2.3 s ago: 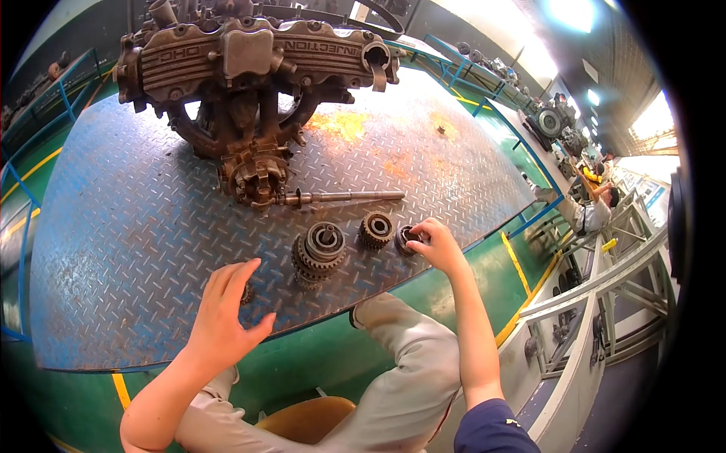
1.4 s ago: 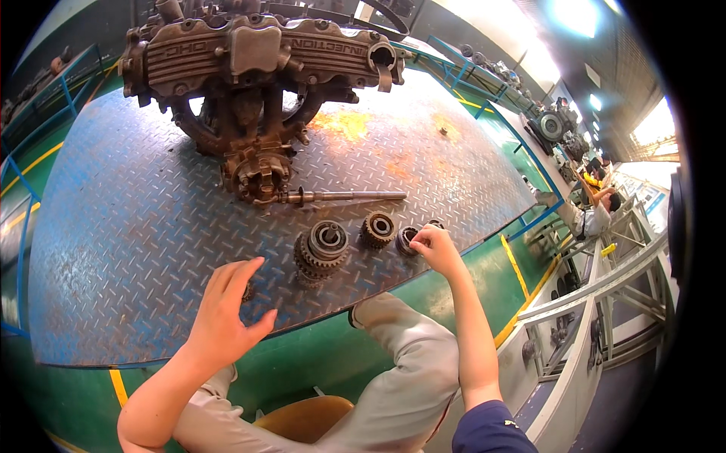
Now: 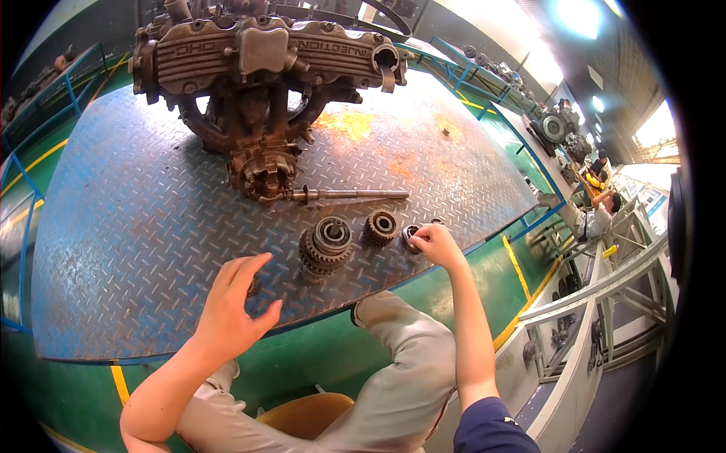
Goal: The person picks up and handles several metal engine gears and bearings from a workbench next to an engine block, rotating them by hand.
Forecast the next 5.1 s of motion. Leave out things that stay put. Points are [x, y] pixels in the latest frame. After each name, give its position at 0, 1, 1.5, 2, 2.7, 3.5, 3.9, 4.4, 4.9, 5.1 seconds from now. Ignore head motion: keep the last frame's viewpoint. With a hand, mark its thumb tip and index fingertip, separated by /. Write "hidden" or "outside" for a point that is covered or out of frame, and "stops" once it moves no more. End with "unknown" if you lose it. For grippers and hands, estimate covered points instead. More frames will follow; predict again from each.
dark metal sleeve ring: [413, 238] [410, 246] [410, 244] [410, 245] [410, 245] [404, 255] [389, 266] [360, 267] stops
right hand: [411, 243]/[414, 242] [408, 257]/[414, 255] [407, 255]/[413, 253] [413, 255]/[414, 250] [403, 265]/[412, 229] [403, 273]/[401, 240] [386, 288]/[384, 251] [362, 289]/[352, 250] [373, 244]/[385, 204] [374, 242]/[385, 206]

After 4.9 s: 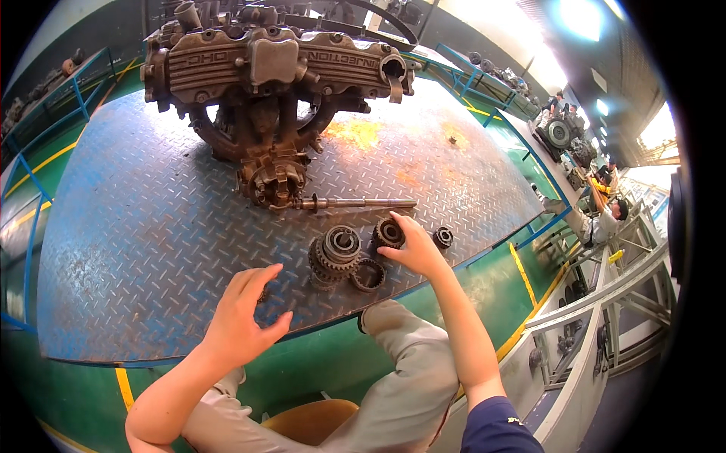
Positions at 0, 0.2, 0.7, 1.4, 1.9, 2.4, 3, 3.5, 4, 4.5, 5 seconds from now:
small thick brownish gear: [389, 232] [391, 233] [421, 219] [411, 227] stops
small dark toothed gear: [385, 245] [385, 245] [385, 245] [385, 245] [387, 239] [387, 238] [382, 230] [373, 229] stops
steel ball bearing: [343, 240] [343, 240] [343, 240] [343, 240] [343, 240] [343, 240] [343, 240] [343, 240] [343, 240] [353, 230] [385, 216]
right hand: [381, 252]/[393, 213] [382, 250]/[393, 214] [405, 230]/[424, 205] [403, 234]/[418, 204] [382, 255]/[384, 218] [384, 254]/[385, 222] [377, 245]/[383, 210] [365, 245]/[368, 209] [353, 266]/[348, 220] [338, 255]/[346, 217] [372, 225]/[390, 208]

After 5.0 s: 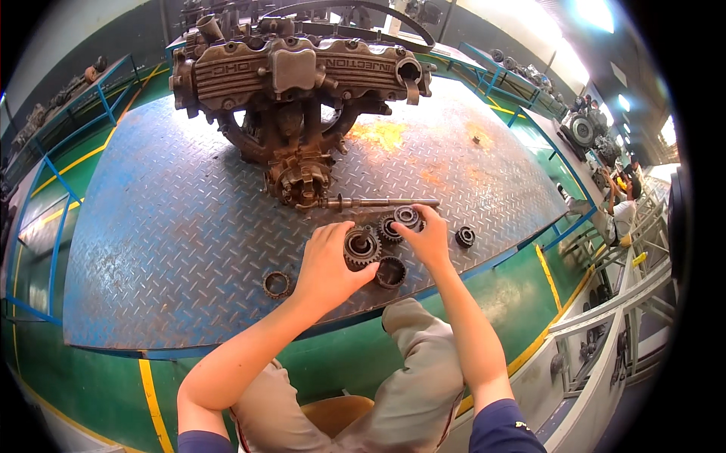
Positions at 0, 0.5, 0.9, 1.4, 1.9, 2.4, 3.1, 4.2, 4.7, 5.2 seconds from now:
medium toothed gear: [361, 245] [358, 239] [360, 230] [288, 230] [246, 251] stops
large toothed gear: [358, 262] [358, 262] [358, 262] [358, 262] [357, 252] [360, 246] [413, 230] [391, 270] stops
small metal bushing ring: hidden hidden hidden [352, 250] [352, 250] [352, 250] [352, 250] [360, 226] [276, 215] [205, 265]
left hand: [370, 266]/[351, 224] [375, 256]/[352, 217] [377, 248]/[354, 208] [307, 245]/[282, 215] [262, 260]/[242, 248] [262, 264]/[240, 242] [351, 279]/[339, 236] [364, 240]/[356, 218] [282, 228]/[267, 211] [209, 269]/[198, 261]
right hand: [394, 225]/[412, 208] [385, 233]/[403, 214] [384, 240]/[400, 202] [359, 284]/[364, 224] [354, 279]/[359, 229] [354, 272]/[360, 222] [389, 258]/[404, 201] [386, 288]/[392, 247] [384, 281]/[394, 225] [349, 284]/[356, 239]

